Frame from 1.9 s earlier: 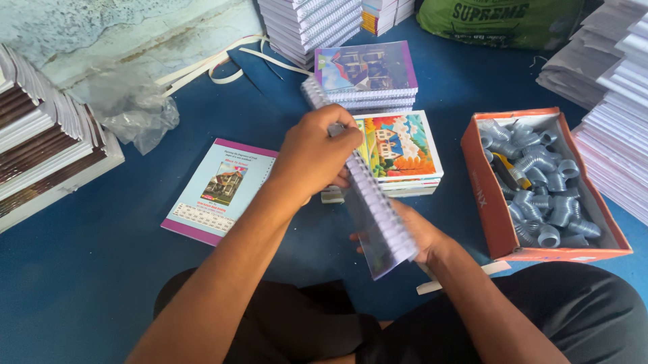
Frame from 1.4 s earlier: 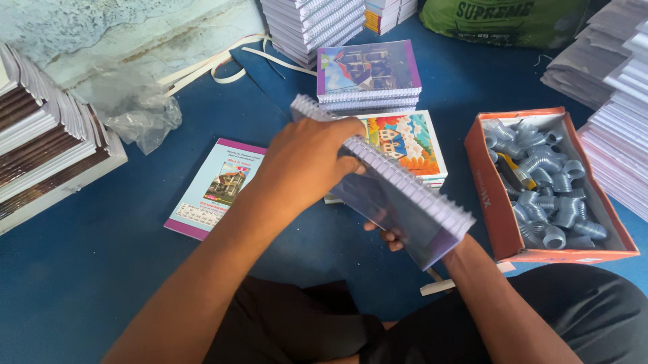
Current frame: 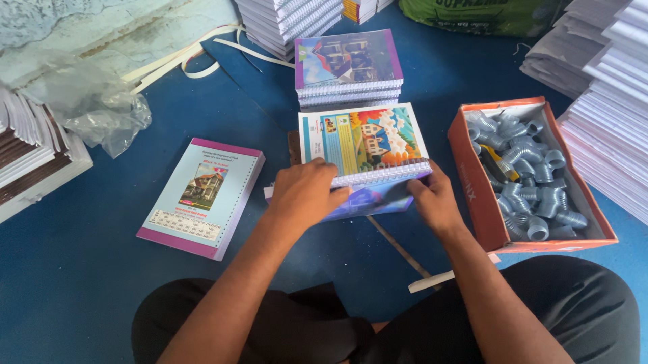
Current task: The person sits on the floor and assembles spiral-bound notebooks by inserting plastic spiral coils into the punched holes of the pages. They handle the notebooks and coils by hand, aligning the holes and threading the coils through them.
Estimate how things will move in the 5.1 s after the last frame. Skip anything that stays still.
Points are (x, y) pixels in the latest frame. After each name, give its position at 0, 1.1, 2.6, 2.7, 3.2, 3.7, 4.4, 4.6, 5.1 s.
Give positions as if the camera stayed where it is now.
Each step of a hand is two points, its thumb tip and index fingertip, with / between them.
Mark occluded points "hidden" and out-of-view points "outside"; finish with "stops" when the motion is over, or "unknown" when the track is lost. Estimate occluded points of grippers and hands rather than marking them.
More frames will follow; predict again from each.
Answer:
purple spiral-bound notebook: (352, 192) (335, 194) stops
left hand: (347, 192)/(328, 180) (406, 167)/(414, 148) (413, 166)/(419, 157) (413, 169)/(422, 161) (412, 165)/(423, 150) (409, 171)/(430, 158) (409, 165)/(418, 150) (412, 169)/(415, 152) (411, 170)/(411, 154)
right hand: (411, 184)/(404, 168) (428, 168)/(421, 162) (428, 160)/(419, 158) (429, 160)/(418, 159) (433, 159)/(426, 159) (436, 160)/(427, 162) (427, 157)/(423, 160) (429, 155)/(423, 157) (420, 163)/(419, 155)

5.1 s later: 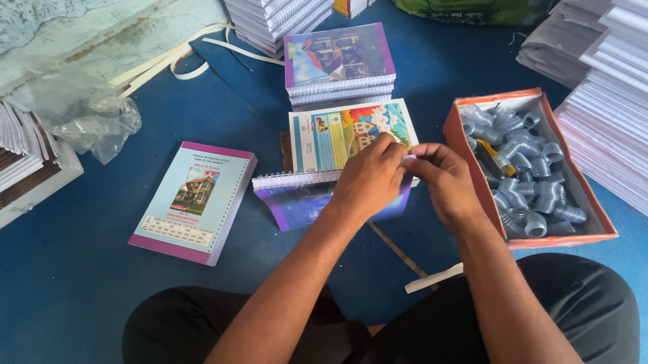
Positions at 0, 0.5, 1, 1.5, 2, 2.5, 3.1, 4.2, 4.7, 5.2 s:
purple spiral-bound notebook: (326, 196) (342, 191) (344, 195) (351, 191) (352, 191) (352, 189) (365, 128) (362, 122) (358, 58) (353, 36)
left hand: (403, 169)/(403, 153) (328, 195)/(319, 163) (294, 190)/(287, 179) (301, 198)/(286, 181) (296, 204)/(285, 178) (301, 200)/(293, 183) (302, 140)/(295, 122) (300, 158)/(296, 147) (304, 88)/(305, 92) (305, 59)/(303, 64)
right hand: (412, 161)/(411, 152) (398, 187)/(394, 171) (390, 182)/(396, 161) (407, 189)/(406, 169) (415, 192)/(405, 172) (408, 189)/(404, 172) (432, 128)/(428, 109) (419, 144)/(415, 134) (417, 70)/(413, 73) (404, 41)/(408, 45)

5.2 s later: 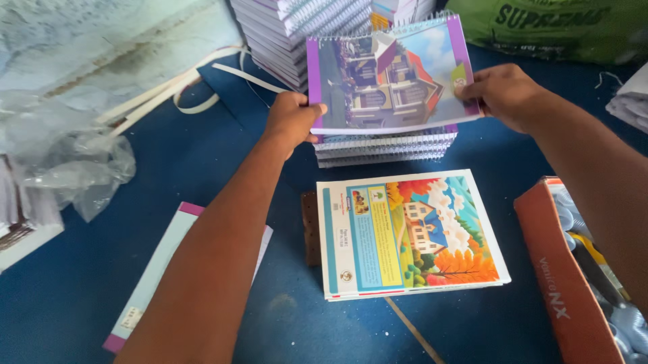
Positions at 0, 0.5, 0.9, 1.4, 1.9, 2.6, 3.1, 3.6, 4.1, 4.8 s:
purple spiral-bound notebook: (390, 79) (386, 79) (382, 80) (374, 82) (373, 82) (360, 109) stops
purple unbound hole-punched notebook: (172, 268) (172, 268) (172, 268) (172, 268) (172, 268) (172, 268) (172, 268) (172, 268) (181, 283) (180, 275)
left hand: (324, 108)/(321, 111) (323, 106)/(319, 110) (315, 102)/(313, 110) (313, 102)/(311, 110) (315, 105)/(312, 114) (305, 178)/(300, 163) (334, 281)/(334, 262) (277, 283)/(271, 264) (239, 303)/(205, 278) (229, 291)/(202, 268)
right hand: (458, 88)/(461, 90) (448, 88)/(450, 88) (442, 91)/(443, 89) (433, 93)/(440, 98) (432, 95)/(438, 100) (439, 128)/(439, 128) (412, 252)/(412, 232) (408, 273)/(415, 259) (402, 278)/(411, 263) (405, 273)/(414, 256)

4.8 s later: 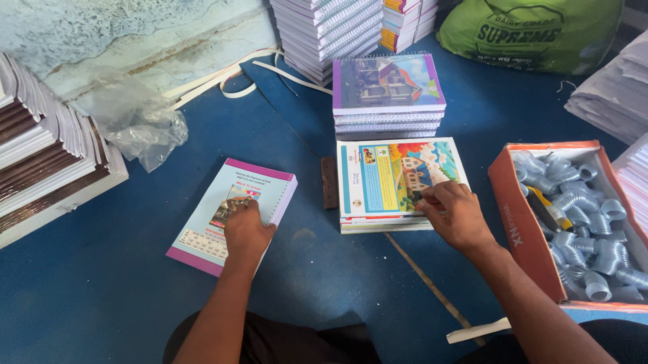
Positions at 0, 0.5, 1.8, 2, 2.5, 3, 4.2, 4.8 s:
purple unbound hole-punched notebook: (232, 215) (233, 213) (236, 213) (234, 214) (237, 218) (237, 221) (319, 168) (422, 209)
left hand: (273, 227)/(254, 206) (275, 226)/(255, 206) (275, 222)/(258, 209) (275, 223)/(257, 209) (278, 226)/(261, 211) (274, 224)/(263, 211) (286, 162)/(279, 155) (367, 222)/(363, 200)
right hand: (420, 207)/(427, 198) (421, 205)/(428, 198) (425, 200)/(430, 191) (406, 195)/(404, 184) (295, 205)/(294, 217) (298, 188)/(282, 214) (365, 176)/(359, 154) (448, 228)/(451, 210)

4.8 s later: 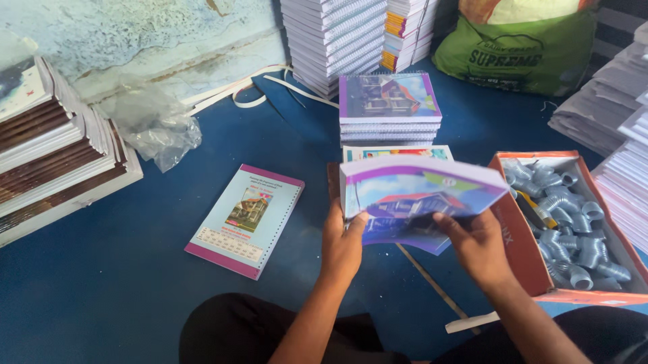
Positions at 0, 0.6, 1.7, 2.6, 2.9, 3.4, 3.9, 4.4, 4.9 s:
purple unbound hole-punched notebook: (415, 200) (410, 218) (408, 214) (408, 215) (409, 213) (403, 217) (391, 217) (360, 195) (367, 199)
left hand: (365, 213)/(362, 194) (366, 231)/(357, 208) (370, 227)/(355, 209) (369, 226)/(360, 210) (368, 225)/(360, 211) (366, 225)/(361, 209) (356, 220)/(352, 209) (326, 209)/(318, 199) (334, 213)/(321, 198)
right hand: (439, 219)/(442, 204) (438, 228)/(443, 210) (434, 223)/(439, 203) (431, 224)/(437, 204) (432, 224)/(438, 208) (432, 223)/(434, 210) (426, 214)/(421, 210) (472, 207)/(416, 200) (412, 219)/(413, 199)

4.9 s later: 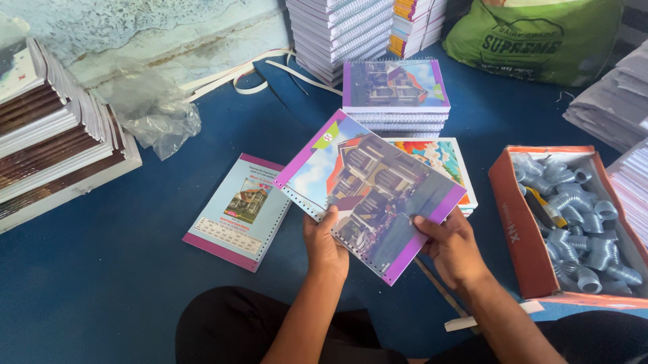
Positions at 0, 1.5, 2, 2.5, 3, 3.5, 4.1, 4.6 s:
purple unbound hole-punched notebook: (371, 196) (410, 223) (408, 224) (410, 226) stops
left hand: (335, 210)/(323, 194) (345, 228)/(347, 217) (347, 233)/(343, 217) (352, 231)/(339, 207) (356, 226)/(349, 211) (355, 224)/(345, 204) (360, 221)/(350, 208) (360, 231)/(350, 209)
right hand: (417, 219)/(418, 197) (465, 230)/(459, 216) (459, 235)/(452, 225) (473, 235)/(470, 220) (473, 240)/(469, 225) (477, 241)/(474, 222) (468, 242)/(464, 232) (466, 240)/(463, 226)

